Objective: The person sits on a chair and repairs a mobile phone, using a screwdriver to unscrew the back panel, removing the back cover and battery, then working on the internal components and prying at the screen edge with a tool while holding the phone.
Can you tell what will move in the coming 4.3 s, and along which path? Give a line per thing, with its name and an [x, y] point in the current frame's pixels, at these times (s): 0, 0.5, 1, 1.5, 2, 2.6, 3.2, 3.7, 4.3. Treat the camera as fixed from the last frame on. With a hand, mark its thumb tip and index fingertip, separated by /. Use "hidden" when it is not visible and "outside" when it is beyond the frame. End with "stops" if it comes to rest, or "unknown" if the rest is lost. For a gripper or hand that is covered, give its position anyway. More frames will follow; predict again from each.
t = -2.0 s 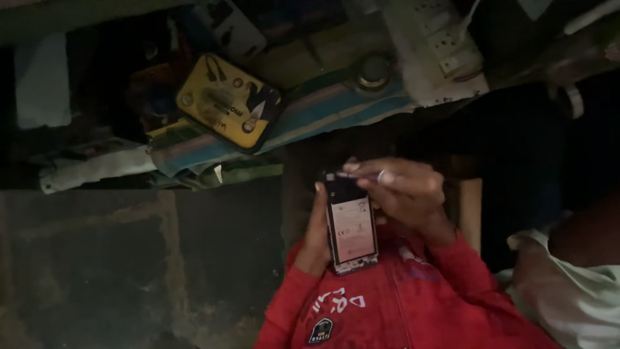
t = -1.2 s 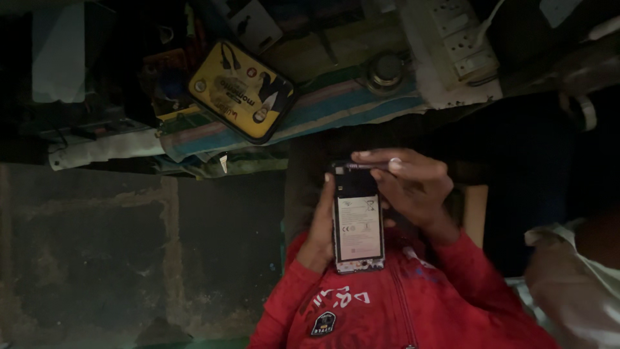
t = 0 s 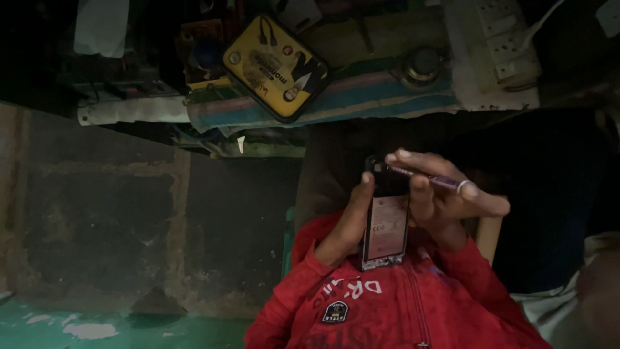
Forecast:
black smartphone with exposed battery: [387, 213] [403, 209] [426, 202] [431, 200] [425, 206] [423, 206] [430, 203] [436, 202] [421, 215]
purple precision screwdriver: [428, 178] [448, 161] [488, 145] [500, 143] [491, 157] [487, 165] [491, 141] [508, 135] [435, 148]
left hand: [363, 172]/[408, 186] [382, 168]/[422, 185] [405, 163]/[448, 176] [410, 163]/[449, 173] [399, 168]/[444, 171] [399, 168]/[449, 184] [410, 164]/[451, 177] [415, 163]/[460, 175] [414, 171]/[443, 174]
right hand: [417, 176]/[459, 182] [433, 156]/[482, 157] [468, 152]/[542, 146] [492, 147]/[558, 136] [473, 161]/[544, 153] [488, 165]/[550, 158] [481, 141]/[538, 127] [489, 144]/[560, 122] [447, 139]/[438, 130]

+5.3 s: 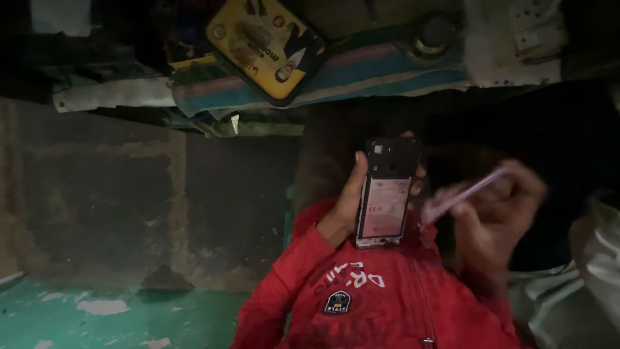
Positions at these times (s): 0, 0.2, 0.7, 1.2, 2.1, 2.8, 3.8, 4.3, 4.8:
black smartphone with exposed battery: [388, 192] [389, 198] [384, 206] [380, 211] [376, 219] [382, 224] [387, 229] [372, 220] [370, 215]
purple precision screwdriver: [465, 193] [464, 170] [434, 178] [425, 180] [415, 178] [427, 190] [449, 202] [520, 94] [503, 50]
left hand: [356, 150]/[407, 139] [358, 157]/[407, 148] [355, 169]/[403, 168] [353, 172]/[402, 181] [350, 178]/[395, 189] [356, 185]/[404, 193] [363, 191]/[412, 194] [346, 180]/[390, 169] [342, 178]/[384, 158]
right hand: [450, 194]/[503, 163] [446, 169]/[525, 176] [420, 174]/[485, 186] [410, 176]/[470, 186] [402, 185]/[458, 179] [417, 194]/[469, 192] [456, 203]/[505, 208] [531, 84]/[586, 80] [522, 28]/[565, 7]

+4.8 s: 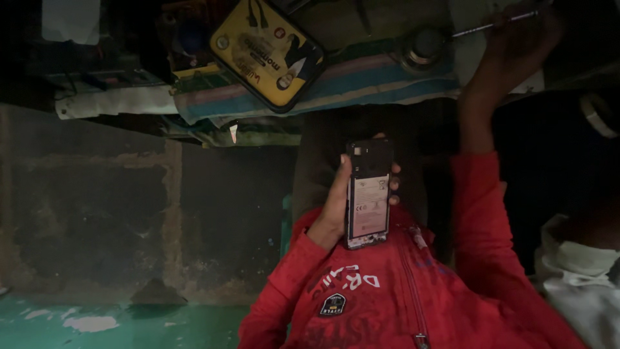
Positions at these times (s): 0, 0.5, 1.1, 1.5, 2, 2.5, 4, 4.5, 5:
purple precision screwdriver: [492, 25] [474, 12] [499, 7] [507, 4] [479, 104] [411, 187] [435, 172] [432, 176] [428, 179]
left hand: [341, 155]/[381, 137] [341, 150]/[380, 134] [338, 147]/[374, 130] [339, 145]/[377, 129] [338, 145]/[375, 128] [340, 145]/[382, 137] [344, 159]/[385, 151] stops
right hand: [509, 3]/outside [473, 3]/outside outside outside [501, 86]/[522, 83] [412, 188]/[440, 178] [434, 176]/[460, 163] [430, 179]/[456, 172] [426, 181]/[450, 176]

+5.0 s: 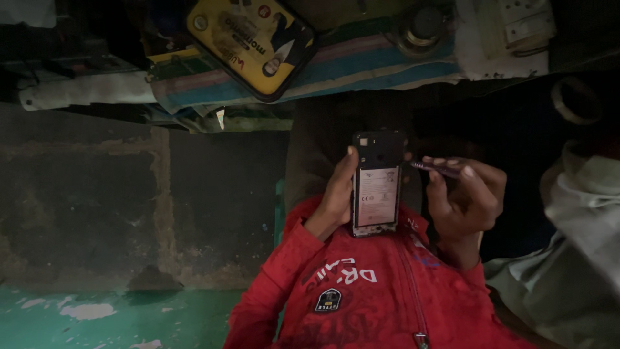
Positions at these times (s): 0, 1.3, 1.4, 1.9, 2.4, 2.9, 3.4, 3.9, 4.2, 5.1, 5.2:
black smartphone with exposed battery: [378, 183] [375, 187] [375, 187] [375, 188] [372, 181] [376, 199] [376, 200] stops
purple precision screwdriver: [439, 170] [435, 174] [435, 174] [432, 173] [426, 154] [439, 153] [437, 159] [440, 163] [439, 162] [428, 168] [409, 173]
left hand: [350, 146]/[393, 141] [348, 149]/[389, 144] [347, 149]/[389, 145] [348, 153]/[386, 151] [339, 136]/[386, 128] [334, 148]/[382, 131] [337, 146]/[387, 132] [339, 148]/[390, 142] [337, 150]/[385, 131] [335, 152]/[380, 138] [340, 149]/[386, 144]
right hand: [436, 171]/[463, 167] [434, 176]/[464, 175] [435, 176]/[463, 176] [424, 176]/[455, 174] [424, 153]/[448, 144] [422, 159]/[462, 129] [427, 165]/[459, 138] [429, 176]/[461, 143] [432, 166]/[463, 140] [423, 175]/[436, 152] [412, 176]/[416, 155]

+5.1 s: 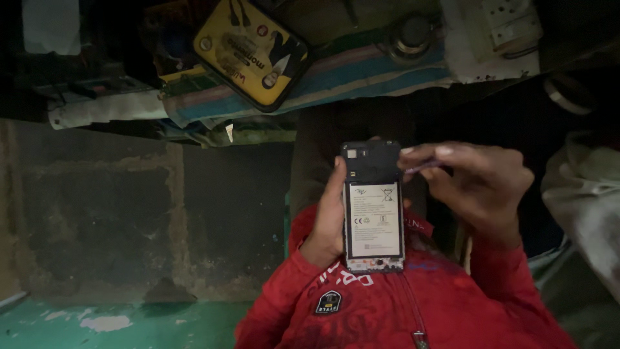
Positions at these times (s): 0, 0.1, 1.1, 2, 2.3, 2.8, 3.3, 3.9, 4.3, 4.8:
purple precision screwdriver: [422, 166] [405, 172] [430, 161] [430, 161] [436, 161] [432, 160] [428, 164] [431, 159] [436, 151] [432, 150]
left hand: [336, 157]/[380, 142] [341, 154]/[386, 148] [341, 151]/[387, 135] [342, 150]/[390, 141] [343, 148]/[389, 136] [346, 151]/[391, 137] [347, 149]/[392, 138] [346, 150]/[393, 138] [344, 146]/[397, 152] [346, 144]/[392, 134]
right hand: [420, 174]/[428, 150] [410, 175]/[410, 154] [431, 169]/[446, 142] [434, 167]/[445, 140] [430, 173]/[453, 137] [429, 165]/[444, 140] [428, 167]/[437, 144] [413, 185]/[440, 139] [409, 176]/[454, 128] [413, 171]/[447, 129]

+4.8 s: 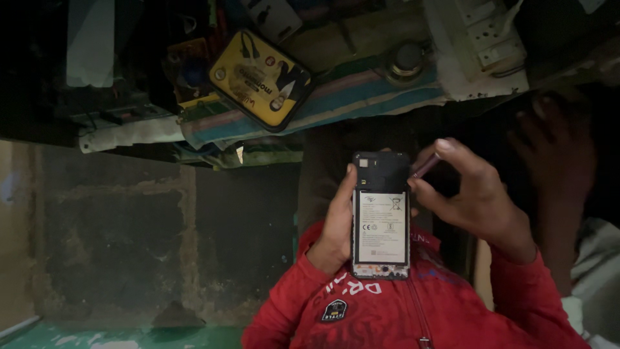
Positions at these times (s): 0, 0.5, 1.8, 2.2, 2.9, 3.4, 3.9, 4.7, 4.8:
purple precision screwdriver: [427, 166] [430, 164] [427, 166] [423, 169] [427, 163] [431, 161] [426, 170] [442, 156] [444, 153]
right hand: [412, 187]/[438, 145] [412, 188]/[440, 134] [417, 187]/[436, 139] [412, 188]/[422, 144] [415, 198]/[437, 142] [416, 190]/[441, 137] [418, 192]/[431, 146] [433, 163]/[481, 134] [434, 161]/[483, 137]

